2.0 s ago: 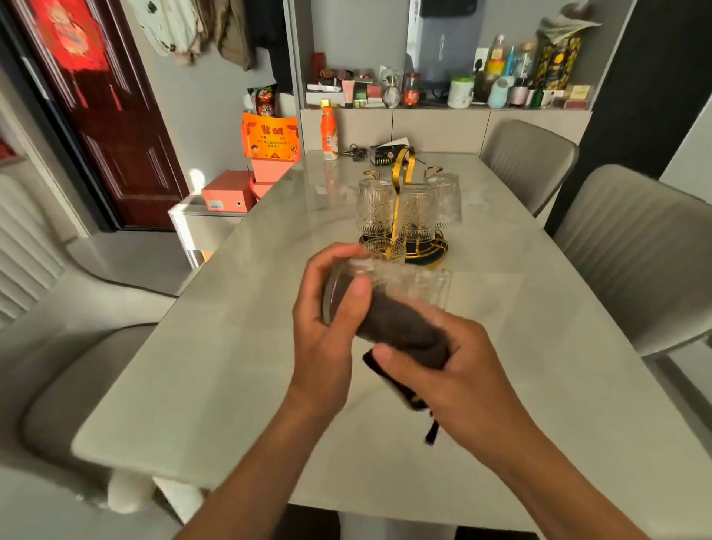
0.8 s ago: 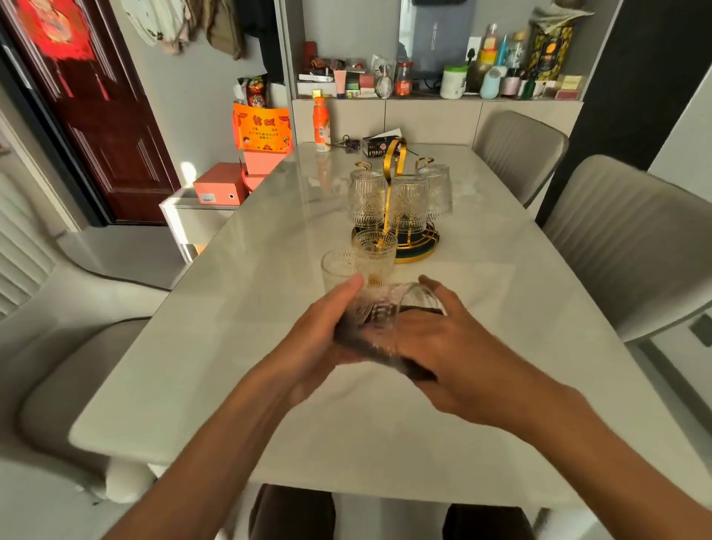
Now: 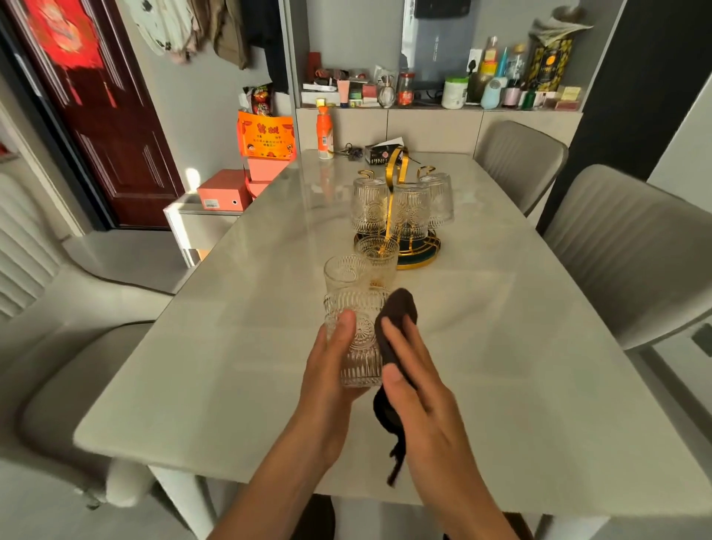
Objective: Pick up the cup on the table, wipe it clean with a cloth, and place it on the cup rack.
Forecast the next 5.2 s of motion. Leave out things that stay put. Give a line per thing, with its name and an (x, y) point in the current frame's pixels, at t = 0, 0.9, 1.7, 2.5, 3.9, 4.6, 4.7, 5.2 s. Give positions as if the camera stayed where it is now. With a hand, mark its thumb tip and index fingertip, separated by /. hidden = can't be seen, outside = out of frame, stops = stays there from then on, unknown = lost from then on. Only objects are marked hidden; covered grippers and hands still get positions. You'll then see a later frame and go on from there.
clear patterned glass cup: (358, 338) (387, 334) (385, 344) (367, 323) (386, 337) stops
dark gray and yellow cloth: (393, 356) (418, 346) (425, 343) (395, 354) (416, 356) stops
left hand: (351, 313)/(369, 307) (381, 305)/(382, 291) (388, 306)/(397, 297) (390, 299)/(406, 297) (405, 313)/(398, 295) (412, 320)/(404, 301) (407, 313)/(406, 300) (405, 311)/(407, 299)
right hand: (378, 363)/(376, 312) (404, 332)/(428, 278) (407, 334)/(423, 275) (384, 343)/(406, 273) (416, 318)/(420, 271) (420, 331)/(427, 277) (415, 335)/(429, 279) (406, 336)/(422, 278)

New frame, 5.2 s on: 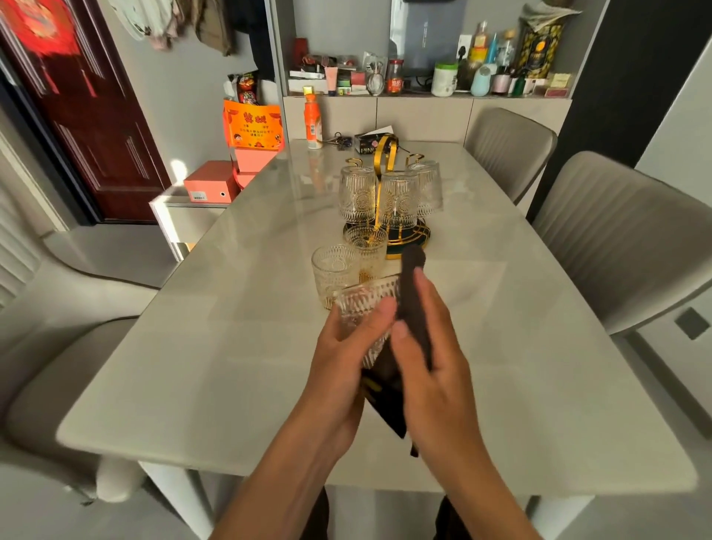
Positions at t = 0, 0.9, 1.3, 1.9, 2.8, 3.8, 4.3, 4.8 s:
clear patterned glass cup: (370, 323) (383, 326) (375, 321) (350, 323) (339, 321) (345, 334) (349, 341) (384, 373)
dark gray and yellow cloth: (400, 345) (406, 354) (442, 358) (411, 377) (376, 355) (374, 336) (426, 369) (425, 412)
left hand: (391, 300)/(394, 288) (366, 290)/(400, 289) (364, 295)/(382, 283) (337, 287)/(373, 288) (311, 289)/(375, 289) unknown
right hand: (392, 325)/(407, 266) (407, 322)/(428, 261) (461, 318)/(433, 309) (395, 379)/(414, 323) (368, 393)/(377, 321) (370, 376)/(366, 310) (432, 346)/(425, 312) (394, 366)/(376, 346)

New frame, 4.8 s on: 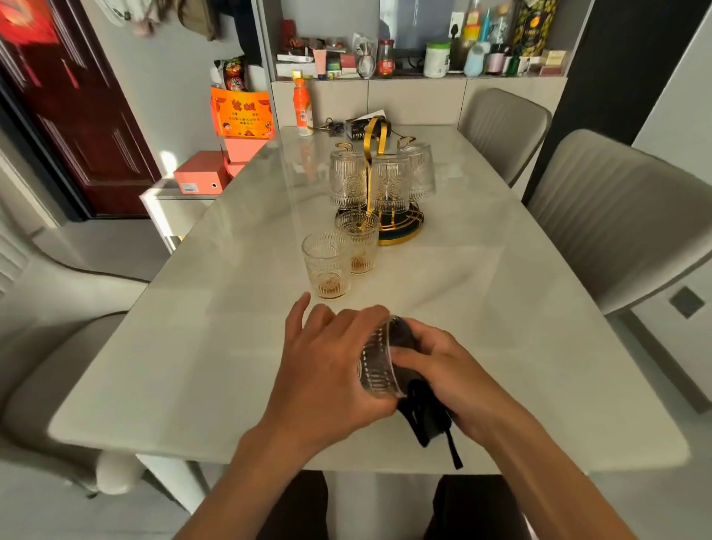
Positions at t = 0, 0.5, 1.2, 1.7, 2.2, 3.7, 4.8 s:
clear patterned glass cup: (376, 357) (365, 342) (378, 338) (373, 336) (384, 330) (337, 114) (346, 145)
dark gray and yellow cloth: (418, 395) (407, 397) (413, 380) (421, 346) (400, 399) (411, 268) (403, 278)
left hand: (399, 391)/(383, 316) (352, 299)/(359, 297) (341, 290)/(365, 291) (349, 276)/(366, 295) (347, 292)/(369, 282) (349, 99)/(319, 87) (319, 162)/(315, 161)
right hand: (386, 350)/(368, 332) (393, 332)/(377, 319) (406, 324)/(396, 305) (415, 316)/(400, 295) (397, 327)/(379, 317) (443, 238)/(406, 235) (430, 253)/(407, 249)

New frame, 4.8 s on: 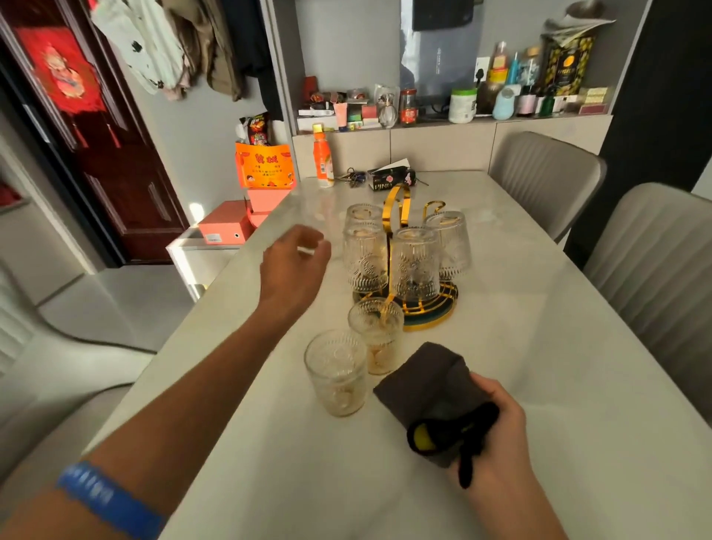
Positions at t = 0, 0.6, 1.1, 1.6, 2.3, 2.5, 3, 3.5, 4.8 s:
clear patterned glass cup: (338, 373) (344, 383) (315, 500) outside outside outside outside outside outside
dark gray and yellow cloth: (436, 405) (477, 536) outside outside outside outside outside outside outside
left hand: (327, 246)/(323, 244) (365, 425)/(325, 362) (351, 537)/(316, 437) outside/(381, 477) (353, 524)/(381, 487) (367, 448)/(384, 482) (319, 503)/(355, 485) (325, 484)/(349, 513) (330, 498)/(359, 474)
right hand: (471, 369)/(441, 362) (527, 511)/(480, 458) outside outside outside outside outside outside outside

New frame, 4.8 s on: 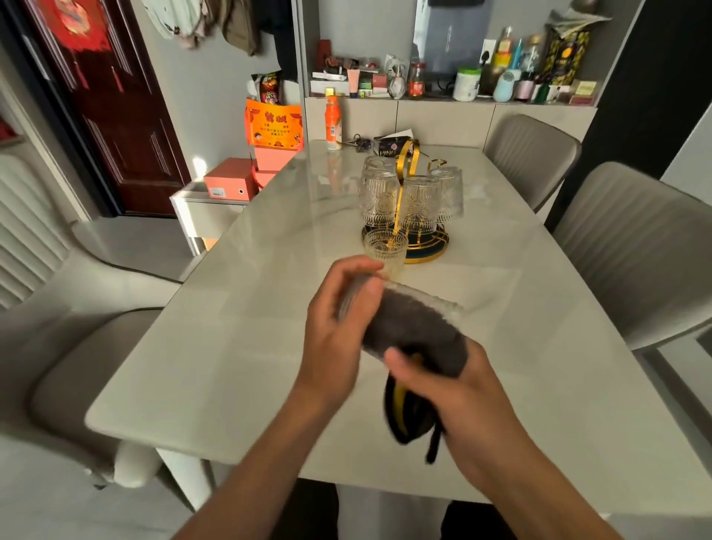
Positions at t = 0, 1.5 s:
right hand: (375, 362)/(380, 328) (401, 353)/(399, 319)

